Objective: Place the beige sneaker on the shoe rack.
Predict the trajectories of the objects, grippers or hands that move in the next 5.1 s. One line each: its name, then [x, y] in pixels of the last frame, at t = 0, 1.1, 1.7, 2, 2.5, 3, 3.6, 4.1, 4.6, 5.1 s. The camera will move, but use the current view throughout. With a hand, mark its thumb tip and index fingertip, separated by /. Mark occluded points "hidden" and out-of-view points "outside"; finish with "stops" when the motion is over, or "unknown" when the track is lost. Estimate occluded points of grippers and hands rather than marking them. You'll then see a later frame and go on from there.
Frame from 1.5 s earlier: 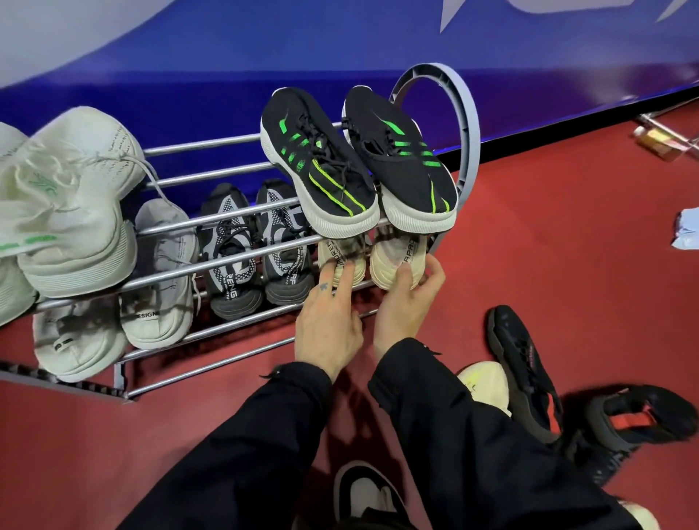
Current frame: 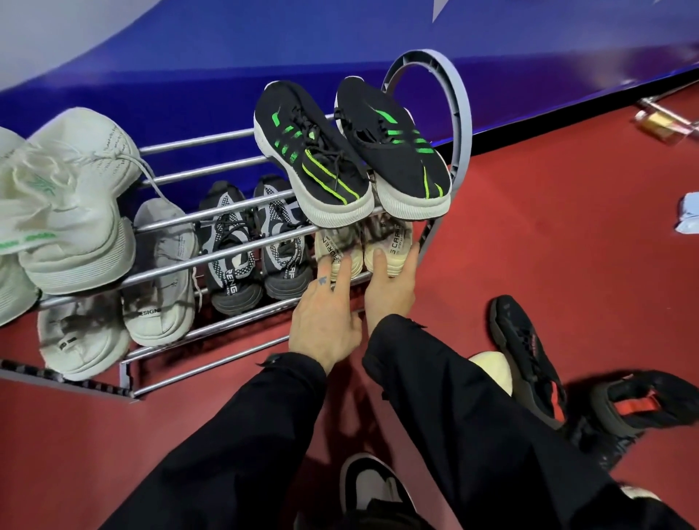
beige sneaker with neon stripe and round logo: [494, 373] [494, 373] [494, 373] [494, 373] [494, 373] [483, 415] [496, 428] [483, 400] [358, 396] [287, 402]
beige sneaker with neon stripe and laces: [640, 493] [640, 493] [640, 493] [640, 493] [640, 493] [640, 493] outside outside [454, 486] [384, 440]
black sneaker with blue pattern and orange marks: hidden hidden hidden hidden [514, 508] [514, 508] [514, 508] [539, 525] [544, 499] [432, 467]
left hand: [352, 318]/[346, 255] [344, 271]/[334, 271] [348, 276]/[343, 248] [358, 293]/[360, 259] [431, 397]/[426, 380] [470, 442]/[436, 407] [491, 467]/[480, 460] [437, 413]/[439, 404] [329, 428]/[325, 413] [254, 425]/[257, 419]
right hand: [381, 250]/[414, 241] [397, 227]/[397, 224] [380, 252]/[411, 237] [398, 272]/[418, 257] [485, 344]/[480, 341] [521, 469]/[514, 473] outside outside [465, 426]/[467, 431] [423, 381]/[424, 385]

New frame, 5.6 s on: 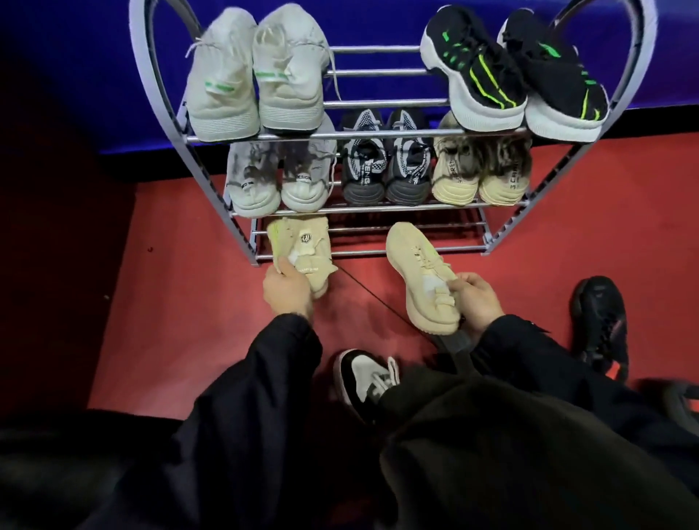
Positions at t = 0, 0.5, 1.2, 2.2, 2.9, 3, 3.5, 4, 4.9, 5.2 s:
beige sneaker with neon stripe and round logo: [303, 249] [289, 240] [308, 257] [393, 264] [462, 256] [470, 264] [403, 286] [367, 273] [289, 238] [286, 238]
beige sneaker with neon stripe and laces: [423, 278] [401, 301] [503, 271] [493, 309] [480, 307] [452, 315] [552, 293] [455, 292] [332, 238] [316, 233]
black sneaker with blue pattern and orange marks: [454, 348] [429, 297] [474, 353] [508, 311] [565, 321] stops
left hand: [279, 261]/[287, 270] [271, 250]/[284, 250] [300, 274]/[284, 268] [377, 285]/[375, 284] [431, 292]/[429, 294] [428, 308]/[431, 313] [402, 291]/[370, 283] [343, 272]/[352, 276] [305, 251]/[277, 241] [296, 252]/[275, 233]
right hand: [448, 286]/[450, 286] [412, 317]/[417, 314] [517, 293]/[520, 285] [490, 329]/[496, 326] [490, 332]/[493, 330] [471, 332]/[466, 323] [554, 311]/[547, 307] [467, 292]/[463, 300] [339, 227]/[341, 238] [329, 222]/[329, 223]

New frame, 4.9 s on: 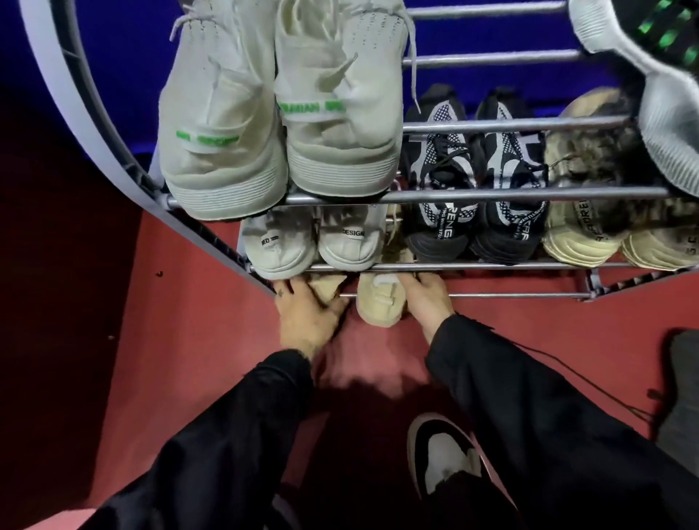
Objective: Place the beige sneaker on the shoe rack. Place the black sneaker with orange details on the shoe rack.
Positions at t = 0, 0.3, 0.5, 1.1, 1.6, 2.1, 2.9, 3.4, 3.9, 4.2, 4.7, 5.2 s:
beige sneaker with neon stripe and laces: [382, 286] [361, 280] [362, 279] [366, 266] stops
black sneaker with blue pattern and orange marks: [679, 399] [679, 399] [679, 399] [679, 399] [677, 403] [615, 406] [519, 387] [474, 374] [521, 389] [501, 385] [482, 372] [501, 386]
left hand: [344, 297]/[309, 279] [333, 298]/[306, 270] [335, 297]/[305, 273] [487, 377]/[487, 333] [575, 401]/[565, 371] [683, 440]/[664, 434] [560, 403]/[537, 331] [509, 386]/[488, 334] [558, 420]/[534, 327] [523, 392]/[502, 338] [497, 371]/[474, 330] [510, 384]/[494, 340]
right hand: [391, 270]/[391, 277] [378, 262]/[378, 260] [378, 258]/[387, 254] [609, 400]/[630, 383] outside outside [595, 395]/[589, 401] outside [551, 392]/[552, 368] [671, 394]/[658, 397] outside outside

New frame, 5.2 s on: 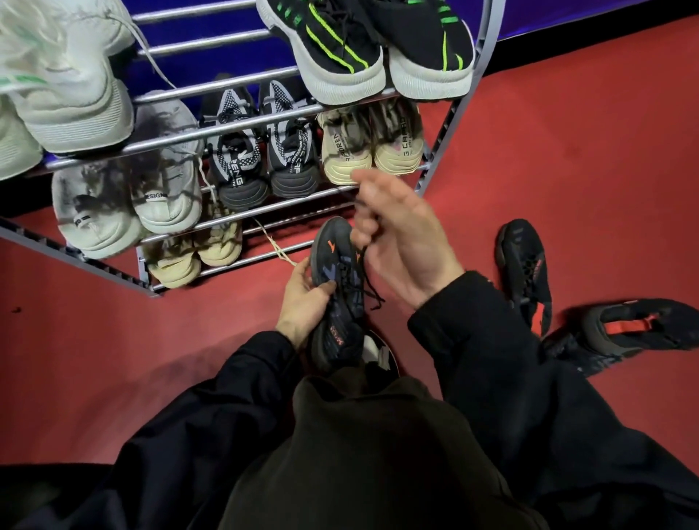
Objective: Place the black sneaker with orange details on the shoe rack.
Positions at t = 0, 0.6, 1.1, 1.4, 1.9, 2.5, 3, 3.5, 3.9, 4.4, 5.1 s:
black sneaker with blue pattern and orange marks: [337, 293] [346, 282] [359, 283] [382, 280] [434, 291] [435, 299] [398, 283] [276, 294] [237, 308] [241, 304] [268, 226]
black sneaker with blue pattern and orange marks: [576, 350] [576, 350] [576, 350] [576, 350] [576, 350] [573, 351] [509, 344] [371, 285] [287, 250] [271, 235] [320, 244]
left hand: [336, 286]/[322, 259] [337, 277]/[340, 260] [349, 284]/[347, 261] [380, 276]/[378, 264] [430, 284]/[436, 277] [431, 293]/[435, 287] [391, 268]/[397, 273] [275, 293]/[271, 282] [226, 302]/[223, 290] [230, 296]/[229, 286] [279, 225]/[279, 233]
right hand: [357, 195]/[350, 184] [365, 277]/[357, 284] [361, 275]/[364, 246] [443, 282]/[436, 274] [586, 325]/[606, 328] [551, 353]/[547, 367] [493, 342]/[476, 340] [392, 327]/[397, 322] [298, 258]/[300, 246] [282, 219]/[288, 230] [336, 255]/[336, 232]

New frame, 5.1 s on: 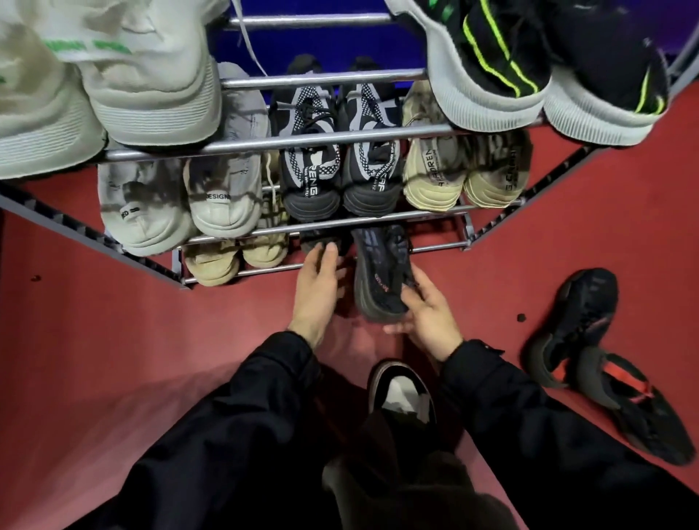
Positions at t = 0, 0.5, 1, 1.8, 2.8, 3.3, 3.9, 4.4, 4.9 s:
black sneaker with blue pattern and orange marks: [382, 271] [368, 241] [371, 236] stops
black sneaker with orange heel strap: [570, 326] [570, 326] [570, 326] [574, 317] [550, 322] [410, 306] [446, 332] [580, 179] outside
black sneaker with orange heel strap: [637, 402] [637, 402] [637, 402] [637, 402] [637, 402] [637, 402] [601, 395] outside outside
left hand: [341, 243]/[334, 247] [336, 267]/[312, 240] [353, 281]/[332, 246] [440, 342]/[432, 306] [442, 340]/[430, 307] [412, 340]/[414, 329] [426, 349]/[441, 360] [579, 296]/[669, 305] unknown
right hand: [398, 286]/[400, 258] [378, 229]/[383, 238] [423, 270]/[419, 265] [534, 378]/[556, 347] [527, 363]/[550, 353] [515, 356]/[508, 356] [575, 392]/[577, 396] outside outside/[455, 16]

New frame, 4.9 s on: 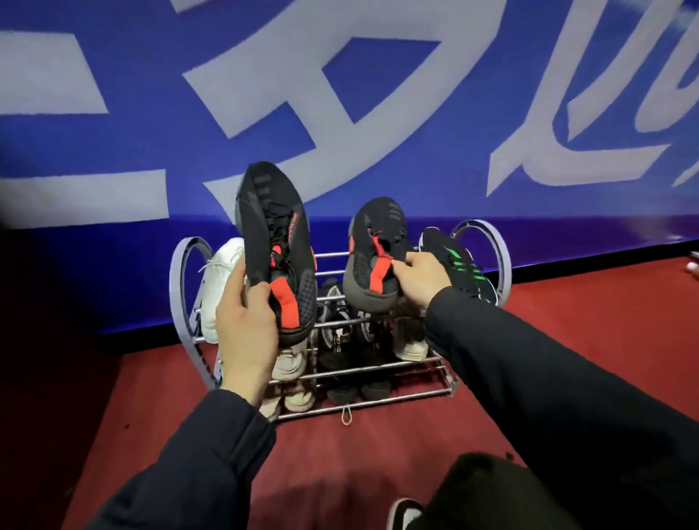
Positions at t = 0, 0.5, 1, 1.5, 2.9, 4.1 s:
black sneaker with orange heel strap: [276, 251] [287, 262] [325, 256] [371, 266] [368, 256] [365, 252]
black sneaker with orange heel strap: [376, 254] [337, 267] [330, 261] [322, 254] [326, 263] [325, 262]
left hand: [262, 286]/[267, 249] [275, 284]/[277, 256] [313, 274]/[313, 262] [343, 289]/[341, 274] [337, 315]/[336, 295] [329, 277]/[327, 271]
right hand: [384, 259]/[394, 280] [342, 270]/[348, 285] [355, 246]/[342, 254] [385, 271]/[393, 268] [369, 301]/[371, 291] [353, 293]/[343, 296]

